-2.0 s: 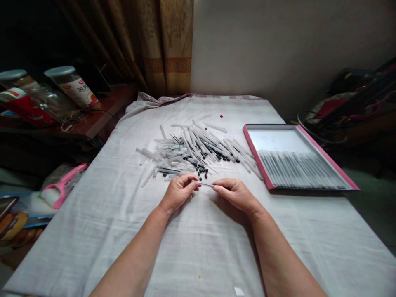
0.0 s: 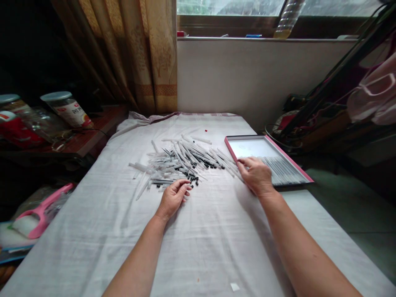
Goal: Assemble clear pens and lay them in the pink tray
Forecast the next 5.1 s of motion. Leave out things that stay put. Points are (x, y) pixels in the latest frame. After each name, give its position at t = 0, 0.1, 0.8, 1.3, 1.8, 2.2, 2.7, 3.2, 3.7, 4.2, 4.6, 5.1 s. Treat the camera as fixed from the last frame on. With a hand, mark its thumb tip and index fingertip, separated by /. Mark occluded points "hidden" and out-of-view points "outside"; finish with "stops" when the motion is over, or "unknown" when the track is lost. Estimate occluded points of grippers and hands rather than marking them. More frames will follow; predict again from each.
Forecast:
clear pen barrel: hidden hidden (217, 158) (200, 177) (188, 180) (186, 180) (189, 183) (189, 184) (190, 181) (190, 187) (194, 188) (194, 190)
thin black ink refill: hidden hidden hidden hidden hidden (218, 173) (215, 174) (211, 177) (197, 179) hidden hidden hidden
left hand: (190, 184)/(190, 182) (190, 185)/(190, 183) (190, 186)/(191, 184) (189, 188)/(190, 185) (186, 186)/(188, 180) (183, 185)/(187, 180) (185, 186)/(189, 181) (187, 188)/(190, 182) (185, 186)/(188, 182) (185, 192)/(189, 186) (188, 194)/(191, 187) (189, 195)/(193, 189)
right hand: (240, 163)/(237, 161) (226, 165)/(223, 163) (218, 163)/(217, 163) (212, 170)/(209, 172) (219, 166)/(218, 167) (232, 166)/(229, 167) (235, 164)/(234, 167) (227, 168)/(225, 168) (204, 183)/(197, 178) (202, 186)/(202, 186) (206, 187)/(201, 182) (205, 190)/(200, 189)

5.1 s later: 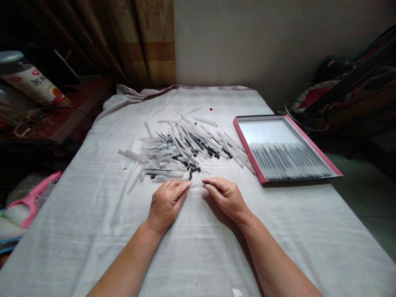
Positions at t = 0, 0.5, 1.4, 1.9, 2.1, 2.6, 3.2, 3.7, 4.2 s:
clear pen barrel: (194, 186) (195, 186) (194, 187) (194, 186) (194, 187) (196, 187) (196, 184) (202, 186) (204, 184)
left hand: (187, 191)/(192, 184) (188, 192)/(193, 184) (188, 192)/(193, 185) (188, 192)/(193, 185) (187, 192)/(192, 185) (188, 193)/(193, 185) (182, 188)/(181, 188) (166, 180)/(168, 177) (163, 178)/(165, 174)
right hand: (206, 186)/(200, 184) (208, 186)/(205, 185) (209, 189)/(206, 185) (210, 188)/(208, 188) (210, 188)/(207, 183) (208, 187)/(208, 193) (214, 181)/(212, 186) (205, 190)/(201, 188) (207, 188)/(201, 184)

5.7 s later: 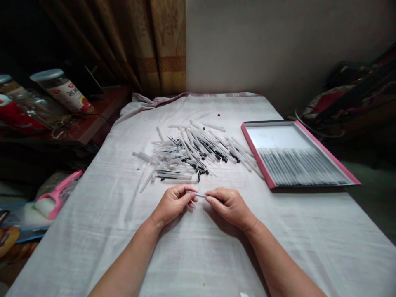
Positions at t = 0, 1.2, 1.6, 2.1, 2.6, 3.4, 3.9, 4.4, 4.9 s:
clear pen barrel: (202, 196) (296, 164) (298, 163) hidden hidden hidden hidden hidden hidden
clear pen barrel: hidden hidden hidden (172, 182) (182, 185) (188, 186) (187, 181) (188, 183) (191, 187)
thin black ink refill: hidden hidden hidden hidden hidden hidden (226, 171) (225, 172) (216, 177)
left hand: (199, 194)/(197, 193) (195, 190)/(194, 183) (190, 188)/(192, 183) (176, 181)/(180, 182) (184, 186)/(185, 183) (189, 189)/(192, 186) (186, 185)/(189, 178) (186, 187)/(190, 180) (190, 189)/(194, 183)
right hand: (208, 198)/(203, 201) (294, 164)/(293, 162) (295, 162)/(300, 160) (236, 158)/(239, 155) (229, 165)/(228, 164) (220, 172)/(219, 173) (247, 162)/(245, 164) (249, 163)/(247, 165) (231, 169)/(230, 170)

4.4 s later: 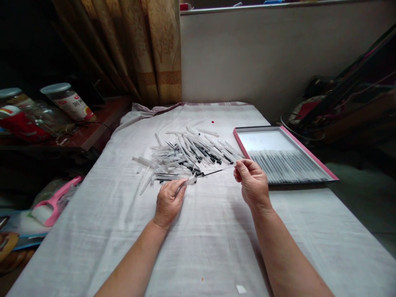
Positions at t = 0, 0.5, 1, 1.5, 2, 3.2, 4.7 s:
clear pen barrel: (185, 183) (188, 187) (190, 188) (187, 183) (191, 187) (199, 194) (198, 191)
thin black ink refill: (218, 171) (211, 176) hidden hidden hidden hidden hidden
black pen tip: hidden hidden hidden (203, 173) (210, 180) (208, 193) (207, 189)
left hand: (184, 187)/(188, 181) (188, 189)/(191, 183) (190, 192)/(193, 185) (186, 188)/(189, 181) (190, 191)/(194, 183) (196, 196)/(200, 190) (194, 196)/(199, 189)
right hand: (238, 162)/(238, 165) (223, 168)/(223, 169) (199, 186)/(191, 180) (204, 175)/(203, 172) (212, 182)/(208, 179) (209, 189)/(210, 199) (210, 192)/(205, 188)

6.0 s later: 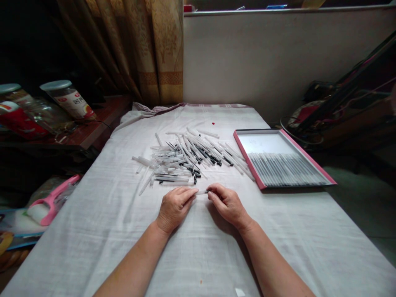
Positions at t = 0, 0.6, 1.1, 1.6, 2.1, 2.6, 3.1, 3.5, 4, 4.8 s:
clear pen barrel: (198, 192) (200, 190) (203, 193) (207, 189) (206, 190) (206, 191) (196, 193) (195, 193) (194, 198) (285, 158)
black pen tip: (207, 191) (213, 187) (216, 192) hidden hidden hidden hidden hidden hidden hidden
clear pen cap: hidden hidden hidden hidden hidden (160, 179) (177, 185) (182, 189) hidden hidden
left hand: (194, 197)/(199, 191) (191, 193)/(190, 194) (193, 195)/(192, 194) (172, 183)/(173, 183) (155, 183)/(153, 181) (166, 177)/(164, 172) (180, 186)/(180, 181) (186, 191)/(185, 187) (190, 198)/(189, 195) (187, 191)/(185, 186)
right hand: (210, 194)/(206, 194) (215, 188)/(213, 189) (212, 192)/(209, 180) (212, 193)/(208, 191) (210, 193)/(207, 191) (209, 195)/(205, 193) (206, 199)/(201, 197) (203, 200)/(199, 197) (202, 202)/(197, 201) (285, 165)/(284, 163)

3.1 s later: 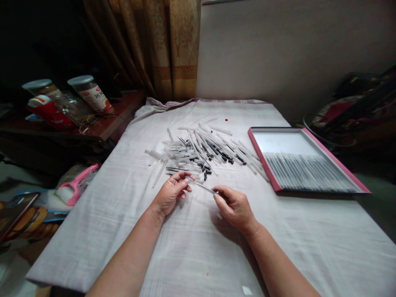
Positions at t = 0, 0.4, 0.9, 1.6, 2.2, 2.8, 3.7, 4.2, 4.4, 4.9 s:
clear pen barrel: (206, 188) (205, 189) (204, 193) (307, 158) (311, 170) hidden hidden hidden hidden hidden
clear pen barrel: hidden hidden hidden hidden hidden hidden (230, 154) (207, 181) (202, 179) (202, 180)
left hand: (191, 180)/(190, 175) (196, 185)/(196, 182) (199, 192)/(199, 190) (198, 186)/(195, 180) (198, 185)/(195, 181) (198, 186)/(195, 181) (198, 185)/(197, 182) stops
right hand: (216, 195)/(211, 193) (213, 195)/(209, 193) (212, 197)/(206, 197) (306, 166)/(305, 164) (311, 170)/(310, 169) (278, 159)/(273, 155) (232, 164)/(231, 163) (220, 176)/(217, 171) (237, 164)/(237, 162) (237, 166)/(237, 166)

